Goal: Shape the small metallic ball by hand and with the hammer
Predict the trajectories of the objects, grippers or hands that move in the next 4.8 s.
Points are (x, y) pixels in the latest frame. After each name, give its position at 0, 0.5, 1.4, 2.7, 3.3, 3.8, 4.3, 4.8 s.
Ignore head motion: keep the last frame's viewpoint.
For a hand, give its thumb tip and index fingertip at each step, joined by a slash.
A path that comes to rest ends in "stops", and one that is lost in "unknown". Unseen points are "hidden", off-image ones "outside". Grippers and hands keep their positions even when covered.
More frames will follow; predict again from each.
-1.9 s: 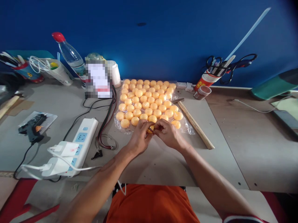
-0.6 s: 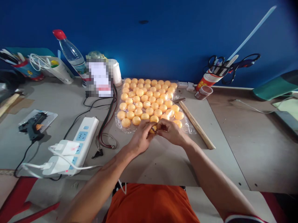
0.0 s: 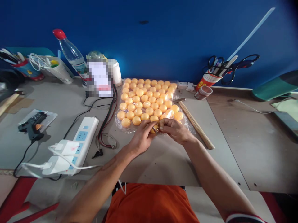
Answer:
right hand: (159, 129)/(162, 129) (159, 128)/(155, 128) (159, 130)/(161, 132) (158, 130)/(160, 132) (157, 130)/(160, 132) (158, 130)/(161, 133) (159, 130)/(160, 132) (158, 130)/(158, 132)

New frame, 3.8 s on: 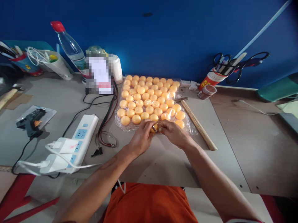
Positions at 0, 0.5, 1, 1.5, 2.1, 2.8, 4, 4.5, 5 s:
left hand: (150, 132)/(157, 124) (150, 132)/(157, 124) (151, 131)/(157, 124) (153, 130)/(155, 121) (154, 130)/(155, 121) (153, 131)/(155, 121) (151, 131)/(155, 122) (151, 130)/(155, 121) (157, 128)/(153, 119)
right hand: (159, 129)/(162, 132) (160, 130)/(162, 132) (159, 130)/(159, 131) (159, 124)/(160, 123) (161, 127)/(159, 128) (157, 129)/(160, 130) (158, 129)/(160, 131) (157, 128)/(159, 128) (159, 124)/(159, 122)

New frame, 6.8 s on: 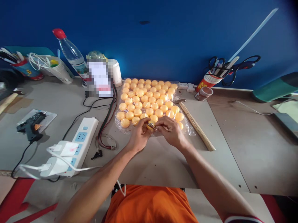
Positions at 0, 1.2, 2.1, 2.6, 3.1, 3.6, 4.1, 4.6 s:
right hand: (159, 126)/(156, 129) (158, 128)/(157, 131) (159, 129)/(160, 132) (158, 130)/(159, 133) (158, 129)/(160, 133) (157, 129)/(158, 132) stops

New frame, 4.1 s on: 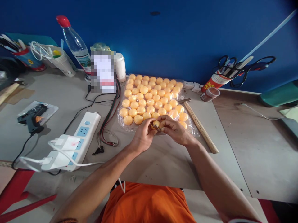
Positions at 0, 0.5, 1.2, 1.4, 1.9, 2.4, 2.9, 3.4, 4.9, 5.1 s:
right hand: (160, 128)/(161, 132) (160, 128)/(161, 131) (161, 129)/(161, 132) (161, 129)/(162, 132) (160, 128)/(162, 132) (159, 128)/(161, 131) (157, 126)/(160, 128) (161, 125)/(160, 123) (160, 128)/(160, 130) (160, 129)/(159, 130)

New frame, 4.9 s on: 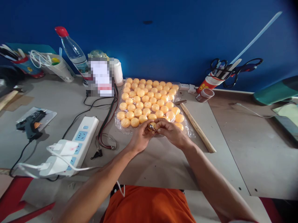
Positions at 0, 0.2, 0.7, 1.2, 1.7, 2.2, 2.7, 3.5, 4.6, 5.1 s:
left hand: (159, 131)/(155, 122) (158, 132)/(155, 122) (157, 132)/(155, 122) (157, 132)/(155, 122) (156, 132)/(155, 123) (158, 131)/(155, 121) (154, 126)/(155, 121) stops
right hand: (157, 130)/(158, 131) (157, 130)/(157, 132) (157, 131)/(158, 133) (156, 131)/(157, 132) (156, 130)/(156, 130) (157, 128)/(157, 123) (158, 129)/(154, 123) (157, 129)/(156, 124) (160, 131)/(159, 131) (159, 133)/(160, 130)

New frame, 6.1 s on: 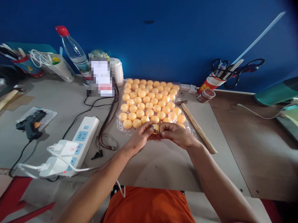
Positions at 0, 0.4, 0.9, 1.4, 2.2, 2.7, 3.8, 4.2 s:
left hand: (158, 128)/(158, 124) (158, 128)/(159, 123) (159, 129)/(159, 123) (158, 129)/(158, 124) (159, 128)/(158, 124) (157, 127)/(157, 124) (161, 131)/(153, 119) (160, 133)/(155, 120)
right hand: (160, 134)/(163, 134) (159, 133)/(162, 134) (159, 134)/(163, 135) (158, 134)/(163, 134) (159, 132)/(160, 133) (157, 129)/(162, 130) (158, 132)/(155, 124) (156, 134)/(154, 125)

